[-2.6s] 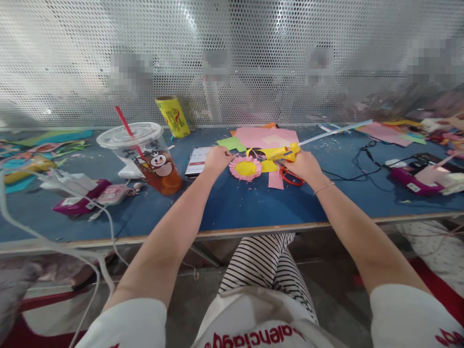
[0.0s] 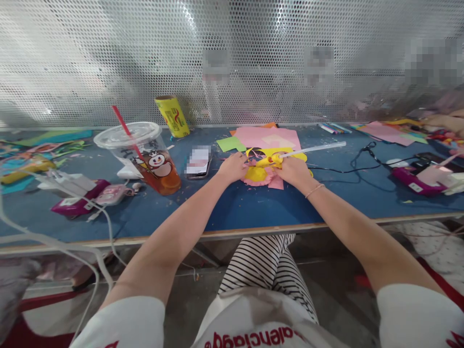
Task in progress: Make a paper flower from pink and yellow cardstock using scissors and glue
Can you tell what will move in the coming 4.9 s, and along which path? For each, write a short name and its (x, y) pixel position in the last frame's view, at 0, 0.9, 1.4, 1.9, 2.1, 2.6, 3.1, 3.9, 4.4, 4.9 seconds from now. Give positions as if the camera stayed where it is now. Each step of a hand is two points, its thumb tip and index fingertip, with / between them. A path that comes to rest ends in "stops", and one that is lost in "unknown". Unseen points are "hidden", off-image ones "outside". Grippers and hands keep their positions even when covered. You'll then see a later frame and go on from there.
yellow hot glue gun: (269, 160) (274, 158) (271, 163) (269, 165) (268, 165) (264, 175) (264, 175) (269, 171) (282, 154) (280, 154)
left hand: (245, 165)/(248, 161) (250, 170)/(252, 170) (244, 169)/(250, 170) (243, 168)/(250, 170) (243, 168)/(250, 170) (243, 169)/(250, 170) (244, 169)/(250, 170) (245, 169)/(249, 170) (248, 170)/(253, 173) (248, 171)/(252, 173)
right hand: (275, 167)/(278, 159) (279, 164)/(283, 160) (276, 168)/(279, 162) (274, 170)/(277, 161) (274, 170)/(277, 162) (276, 169)/(272, 167) (275, 168)/(272, 168) (278, 168)/(275, 163) (284, 157)/(286, 151) (282, 159)/(285, 152)

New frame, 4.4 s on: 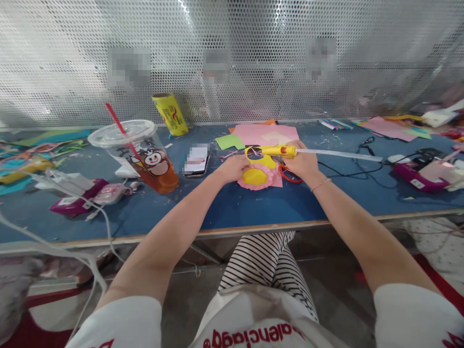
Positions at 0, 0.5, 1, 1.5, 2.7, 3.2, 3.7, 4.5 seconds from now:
yellow hot glue gun: (281, 151) (279, 151) (279, 151) (279, 151) (286, 146) stops

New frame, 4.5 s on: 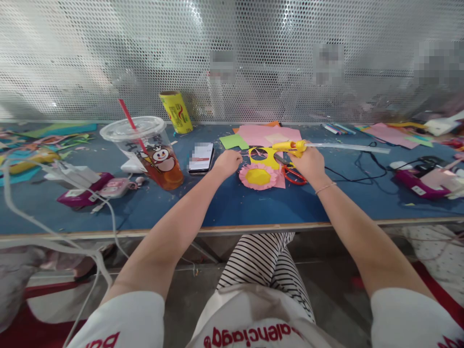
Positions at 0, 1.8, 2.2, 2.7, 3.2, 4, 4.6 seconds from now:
pink and yellow paper flower: (258, 177) (258, 170) (254, 163) stops
left hand: (239, 161)/(242, 166) (262, 173)/(260, 169) (256, 176)/(261, 174) (255, 175)/(254, 177) (251, 171)/(252, 175) (249, 176)/(253, 174) (259, 178)/(253, 179)

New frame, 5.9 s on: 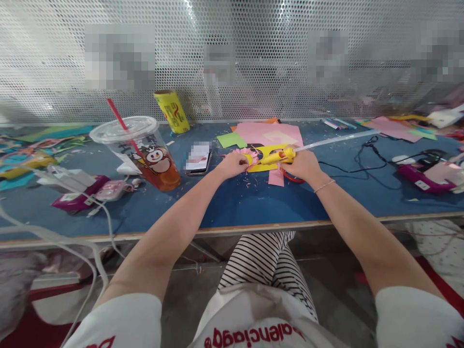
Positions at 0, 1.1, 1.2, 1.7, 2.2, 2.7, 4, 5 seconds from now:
yellow hot glue gun: (279, 156) (288, 148) (289, 147) (289, 147) (290, 148) (290, 149) (273, 161) (276, 157)
left hand: (246, 166)/(248, 170) (249, 167)/(251, 169) (248, 167)/(250, 166) (244, 162)/(246, 164) (240, 155)/(241, 158) (248, 169)/(239, 175) (244, 169)/(240, 173) (247, 164)/(242, 171)
right hand: (282, 163)/(284, 152) (287, 155)/(293, 147) (287, 155)/(293, 146) (287, 155)/(293, 147) (288, 155)/(293, 149) (287, 156)/(293, 147) (276, 166)/(277, 157) (276, 163)/(281, 154)

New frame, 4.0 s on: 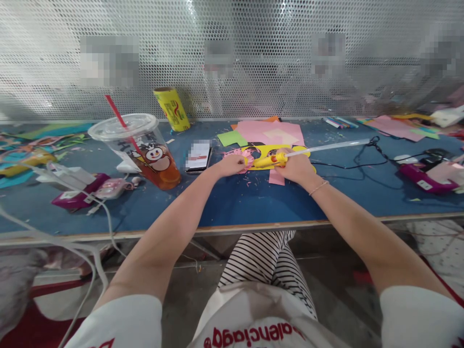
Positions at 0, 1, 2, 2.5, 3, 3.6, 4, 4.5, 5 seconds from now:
yellow hot glue gun: (273, 159) (277, 156) (273, 158) (272, 158) (265, 159) (267, 159) (271, 157) (280, 149) (285, 147)
right hand: (277, 165)/(278, 156) (277, 162)/(282, 153) (277, 163)/(279, 155) (276, 165)/(277, 156) (273, 165)/(272, 157) (275, 166)/(274, 159) (274, 162)/(276, 156) (278, 156)/(284, 151) (281, 154)/(286, 148)

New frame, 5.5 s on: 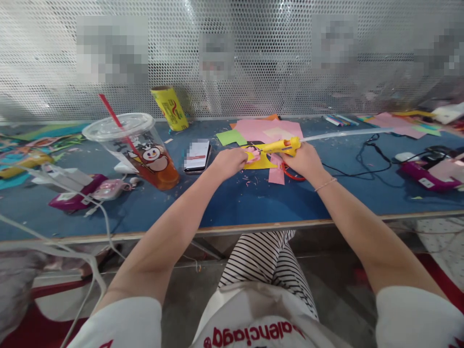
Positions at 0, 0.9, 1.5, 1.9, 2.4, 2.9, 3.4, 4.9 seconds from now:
yellow hot glue gun: (285, 145) (284, 145) (282, 147) (272, 153) (271, 153) (272, 152) (272, 152) (286, 150)
left hand: (245, 162)/(244, 164) (255, 167)/(251, 165) (252, 163)/(250, 167) (250, 163)/(251, 166) (250, 163)/(252, 166) (251, 162)/(251, 166) (251, 163)/(251, 165) (248, 166)/(255, 170)
right hand: (281, 153)/(286, 147) (281, 152)/(286, 146) (283, 155)/(288, 151) (278, 161)/(281, 156) (280, 162)/(279, 156) (279, 161)/(279, 157) (279, 161)/(280, 155) (292, 152)/(288, 149)

